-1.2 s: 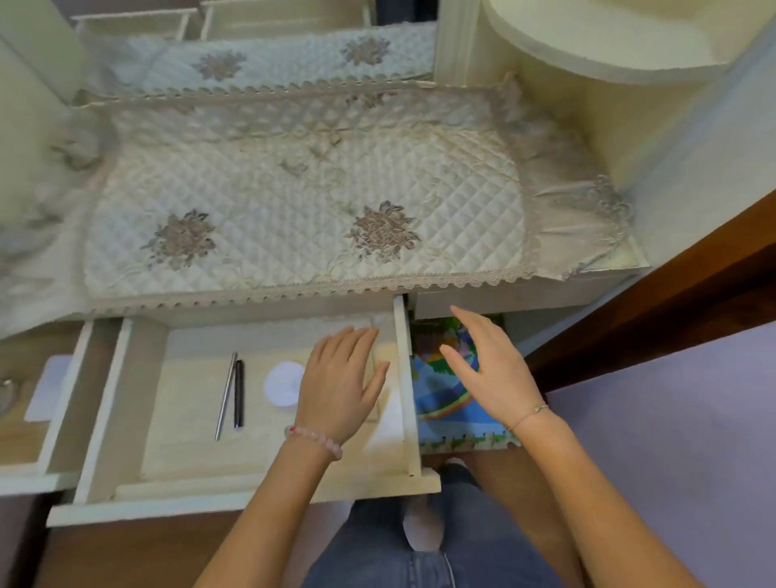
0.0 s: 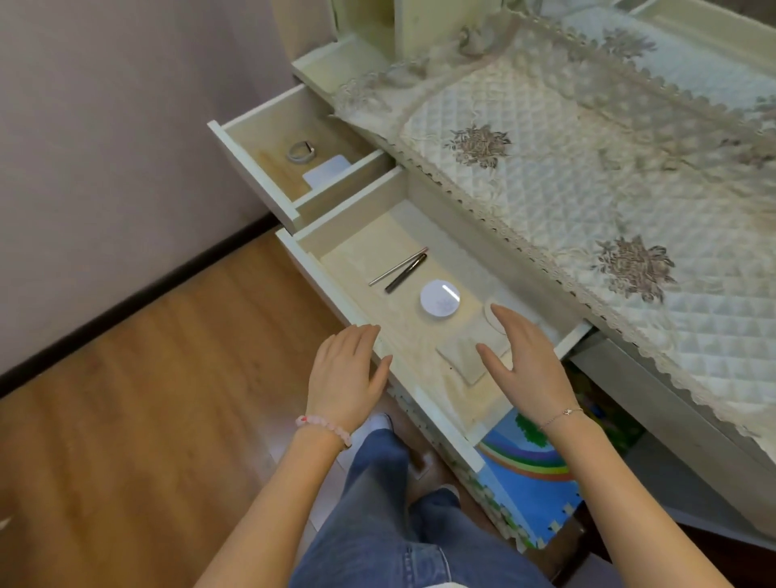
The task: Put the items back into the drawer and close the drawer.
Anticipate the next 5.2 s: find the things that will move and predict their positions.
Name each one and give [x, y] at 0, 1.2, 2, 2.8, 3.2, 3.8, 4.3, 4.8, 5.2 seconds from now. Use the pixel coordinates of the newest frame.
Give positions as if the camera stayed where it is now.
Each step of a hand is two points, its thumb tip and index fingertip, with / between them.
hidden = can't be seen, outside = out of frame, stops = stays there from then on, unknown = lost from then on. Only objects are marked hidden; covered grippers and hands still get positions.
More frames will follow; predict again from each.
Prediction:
wide white drawer: [424, 313] [425, 287] [463, 268] [467, 242] stops
left hand: [387, 355]/[376, 329] [347, 289]/[375, 309] [416, 245]/[441, 260] [435, 226]/[459, 237] [401, 212]/[421, 220] [269, 228]/[264, 206] [213, 223]/[210, 200] [230, 198]/[226, 182] [248, 167]/[240, 154]
right hand: [478, 343]/[492, 303] [485, 289]/[505, 262] [541, 254]/[555, 229] [542, 253]/[557, 228] [519, 234]/[537, 210] [344, 225]/[361, 193] [280, 209]/[301, 178] [305, 171]/[323, 148] [334, 134]/[347, 114]

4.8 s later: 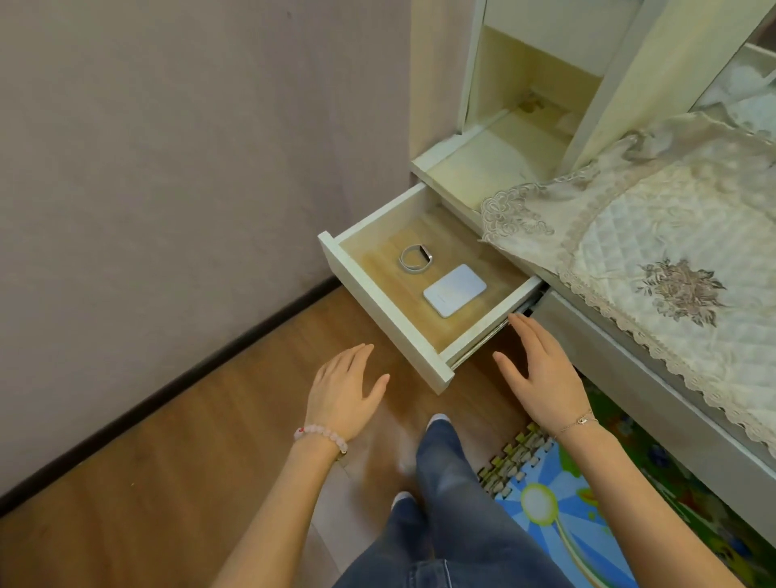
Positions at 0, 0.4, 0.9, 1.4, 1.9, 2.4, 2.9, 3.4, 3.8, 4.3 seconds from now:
small white drawer with wooden bottom: [430, 281] [430, 281] [430, 281] [419, 273] [452, 259] [459, 247] stops
left hand: [384, 371]/[370, 340] [389, 311]/[371, 287] [381, 305]/[354, 283] [399, 288]/[385, 277] [461, 258]/[424, 246] [497, 232]/[448, 225] [478, 241]/[456, 222] [454, 224]/[446, 194] [441, 204]/[432, 200] [439, 198]/[448, 226]
right hand: [496, 350]/[509, 311] [507, 280]/[517, 250] [492, 261]/[500, 234] [486, 259]/[499, 234] [530, 244]/[546, 222] [530, 246]/[545, 222] [531, 246]/[545, 222] [533, 235]/[548, 211] [534, 236]/[550, 213] [517, 231]/[539, 215]

